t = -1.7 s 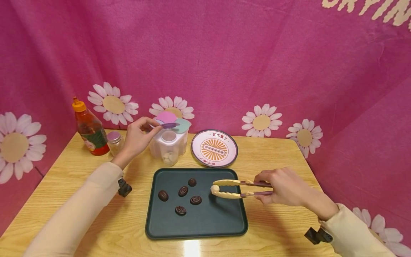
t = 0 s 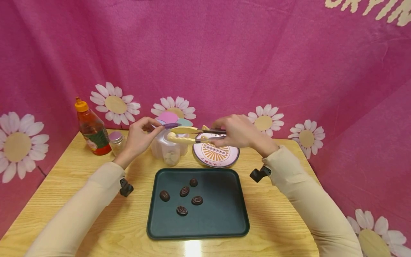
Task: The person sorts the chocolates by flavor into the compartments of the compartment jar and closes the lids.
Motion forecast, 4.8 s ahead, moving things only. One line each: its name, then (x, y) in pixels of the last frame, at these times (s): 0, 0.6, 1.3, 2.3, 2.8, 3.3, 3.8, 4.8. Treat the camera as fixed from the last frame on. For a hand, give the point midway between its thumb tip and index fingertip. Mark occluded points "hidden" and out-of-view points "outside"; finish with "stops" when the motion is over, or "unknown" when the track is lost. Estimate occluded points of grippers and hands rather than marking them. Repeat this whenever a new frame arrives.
yellow-tipped metal tongs: (202, 134) (200, 133) (215, 141) (252, 162) (264, 165) (271, 171) (271, 175) (270, 177)
right hand: (214, 137) (210, 136) (227, 142) (260, 166) (270, 170) (276, 174) (274, 181) (246, 162)

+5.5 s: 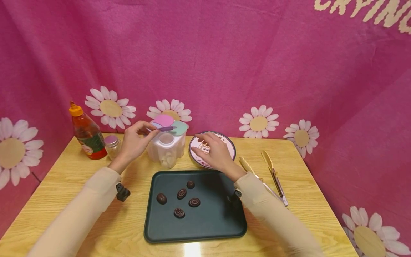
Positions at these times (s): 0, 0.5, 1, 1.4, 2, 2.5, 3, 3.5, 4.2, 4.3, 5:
left hand: (161, 130) (161, 131) (162, 132) (163, 138) (164, 143) (164, 143) (168, 143) (174, 142) (160, 142) (158, 141) (156, 135)
right hand: (197, 142) (178, 129) (173, 131) (175, 138) (174, 143) (174, 145) (180, 135) (180, 129) (183, 137) (182, 138) (177, 145)

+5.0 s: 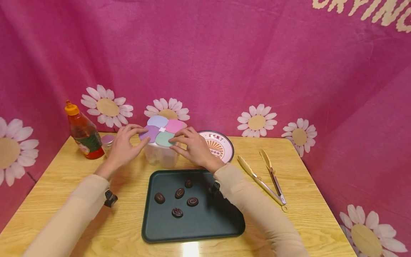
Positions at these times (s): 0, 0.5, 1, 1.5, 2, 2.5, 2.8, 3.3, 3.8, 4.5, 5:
left hand: (153, 135) (155, 137) (156, 135) (162, 145) (163, 145) (163, 144) (164, 142) (158, 135) (159, 130) stops
right hand: (175, 144) (175, 143) (172, 145) (172, 144) (170, 144) (170, 143) (171, 141) (176, 134) (177, 129) (207, 141) (244, 161)

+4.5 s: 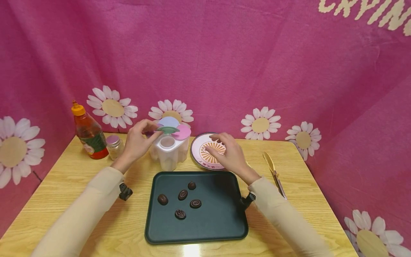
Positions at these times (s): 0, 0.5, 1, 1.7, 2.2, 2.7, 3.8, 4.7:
yellow-tipped metal tongs: (272, 176) (272, 176) (272, 176) (270, 178) (271, 177) (273, 174) (231, 188) (223, 190)
right hand: (211, 143) (248, 163) (271, 175) (271, 184) (275, 180) (274, 175) (235, 186) (230, 189)

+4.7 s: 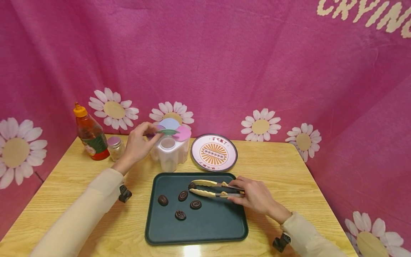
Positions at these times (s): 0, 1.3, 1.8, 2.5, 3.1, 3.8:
yellow-tipped metal tongs: (222, 189) (205, 151) (199, 145) (212, 157) (229, 185) (229, 204)
round dark chocolate: (192, 186) (176, 144) (169, 139) (170, 163) stops
right hand: (230, 190) (219, 155) (211, 149) (225, 159) (238, 185) (238, 203)

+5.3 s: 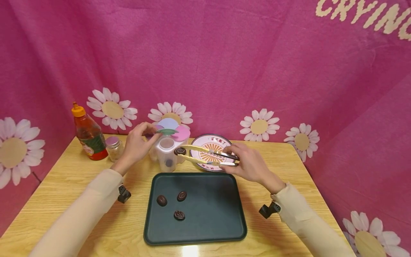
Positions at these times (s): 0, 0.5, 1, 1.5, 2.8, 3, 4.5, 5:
yellow-tipped metal tongs: (210, 157) (200, 145) (201, 145) (214, 159) (214, 197) (213, 197) (205, 150) (196, 147)
oval dark chocolate: (180, 151) (171, 139) (166, 166) hidden hidden hidden hidden hidden
oval dark chocolate: (182, 196) (182, 196) (182, 196) (182, 196) (182, 196) (182, 196) (176, 143) (168, 142)
right hand: (224, 159) (214, 148) (213, 149) (226, 160) (221, 196) (221, 196) (217, 153) (210, 150)

